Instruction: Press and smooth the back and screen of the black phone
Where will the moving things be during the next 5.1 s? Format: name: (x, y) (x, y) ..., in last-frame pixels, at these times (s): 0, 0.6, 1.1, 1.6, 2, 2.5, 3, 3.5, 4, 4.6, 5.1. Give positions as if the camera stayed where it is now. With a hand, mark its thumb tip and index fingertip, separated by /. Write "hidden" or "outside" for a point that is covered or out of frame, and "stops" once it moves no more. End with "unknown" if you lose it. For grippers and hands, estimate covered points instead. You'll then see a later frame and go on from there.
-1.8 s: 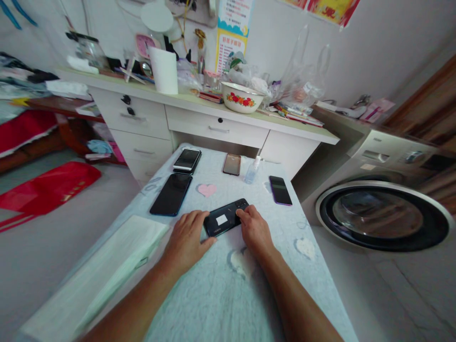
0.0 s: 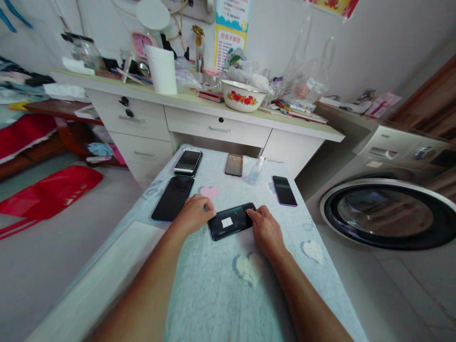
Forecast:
left hand: (213, 213)/(212, 212) (210, 214)/(214, 214) (215, 210)/(216, 209) (219, 206)/(221, 202) (216, 207)/(218, 197) (217, 204)/(219, 194) (218, 203)/(220, 193) (218, 203)/(219, 193) (218, 203)/(220, 193) (217, 202)/(220, 193) (214, 201)/(219, 193)
right hand: (254, 217)/(246, 212) (256, 216)/(250, 213) (253, 218)/(248, 217) (251, 218)/(243, 216) (254, 217)/(246, 213) (247, 216)/(239, 214) (260, 212)/(254, 208) (257, 210)/(252, 212) (240, 211)/(233, 211) (242, 211)/(235, 211) (224, 209)/(217, 211)

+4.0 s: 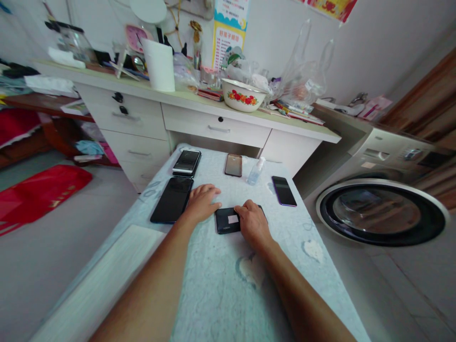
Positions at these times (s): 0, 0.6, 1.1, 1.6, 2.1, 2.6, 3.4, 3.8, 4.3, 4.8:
right hand: (242, 212)/(235, 212) (244, 212)/(236, 212) (226, 211)/(219, 212) (221, 218)/(215, 221) (224, 214)/(216, 213) (231, 210)/(223, 209) (246, 209)/(240, 212) (258, 207)/(252, 208) (264, 204)/(260, 208) (255, 209)/(248, 210)

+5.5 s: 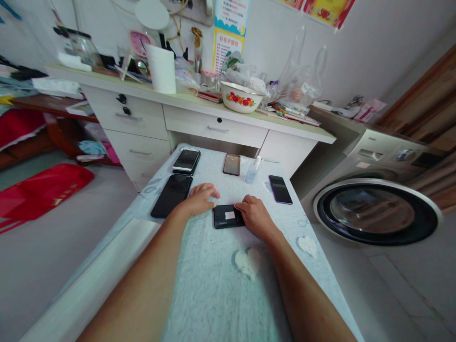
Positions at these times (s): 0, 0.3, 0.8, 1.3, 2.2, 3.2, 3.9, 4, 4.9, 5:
right hand: (241, 209)/(235, 210) (242, 209)/(235, 209) (251, 221)/(242, 220) (254, 215)/(244, 211) (255, 216)/(245, 211) (256, 215)/(246, 211) (263, 211)/(257, 210) (263, 212)/(257, 211) (262, 212)/(253, 207) (264, 212)/(255, 207)

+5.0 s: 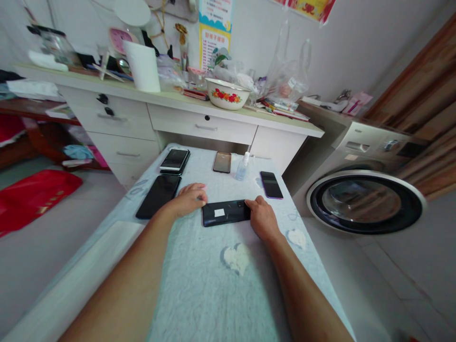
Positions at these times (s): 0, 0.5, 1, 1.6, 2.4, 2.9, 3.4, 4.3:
right hand: (253, 207)/(245, 203) (250, 209)/(242, 205) (245, 211)/(236, 208) (253, 208)/(246, 204) (247, 212)/(240, 211) (249, 210)/(241, 206) (251, 207)/(247, 208) (242, 205)/(235, 204)

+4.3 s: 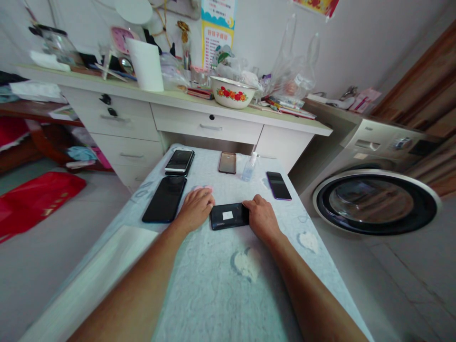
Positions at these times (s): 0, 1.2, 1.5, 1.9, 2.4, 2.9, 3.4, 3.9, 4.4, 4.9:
right hand: (250, 208)/(243, 206) (261, 212)/(258, 217) (256, 216)/(251, 217) (255, 215)/(249, 218) (253, 216)/(248, 219) (252, 210)/(246, 210) (256, 210)/(250, 209) (253, 210)/(246, 208) (260, 209)/(253, 208) (251, 210)/(244, 207)

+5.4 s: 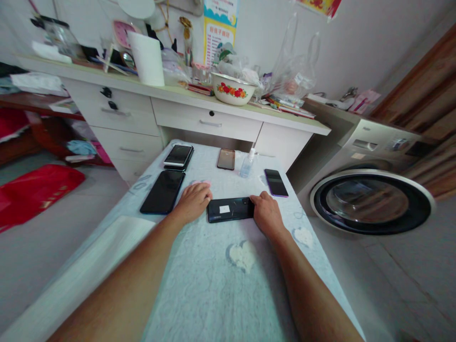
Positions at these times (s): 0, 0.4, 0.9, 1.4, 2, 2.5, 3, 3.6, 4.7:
right hand: (257, 203)/(251, 203) (260, 204)/(253, 205) (260, 207)/(256, 211) (257, 203)/(252, 204) (247, 205)/(241, 204) (257, 204)/(250, 203) (254, 204)/(247, 202) (248, 207)/(241, 206) (251, 211)/(243, 213)

